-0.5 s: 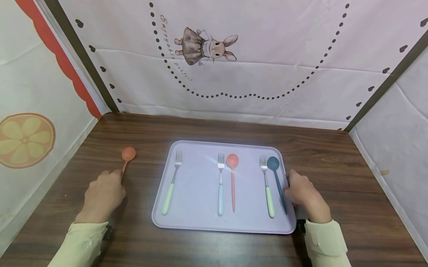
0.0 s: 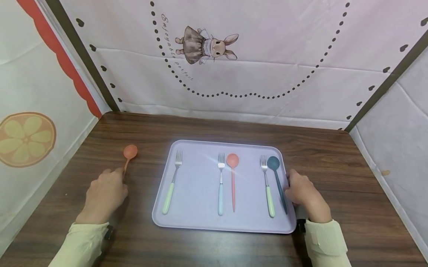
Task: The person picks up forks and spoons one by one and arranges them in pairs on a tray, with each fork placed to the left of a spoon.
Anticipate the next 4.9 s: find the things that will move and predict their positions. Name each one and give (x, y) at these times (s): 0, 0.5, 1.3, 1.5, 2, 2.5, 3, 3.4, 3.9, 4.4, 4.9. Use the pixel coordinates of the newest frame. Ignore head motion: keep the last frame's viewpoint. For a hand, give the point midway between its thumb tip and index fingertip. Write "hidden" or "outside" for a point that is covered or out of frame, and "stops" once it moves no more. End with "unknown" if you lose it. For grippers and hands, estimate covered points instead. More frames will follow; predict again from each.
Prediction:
coral pink plastic spoon: (126, 166) (130, 166) (139, 165) (142, 166) (148, 167) (156, 166) (165, 167) (171, 167) (177, 171) (182, 172) (187, 177)
left hand: (114, 181) (120, 181) (129, 179) (131, 178) (137, 180) (144, 178) (153, 177) (158, 178) (164, 181) (169, 182) (175, 188)

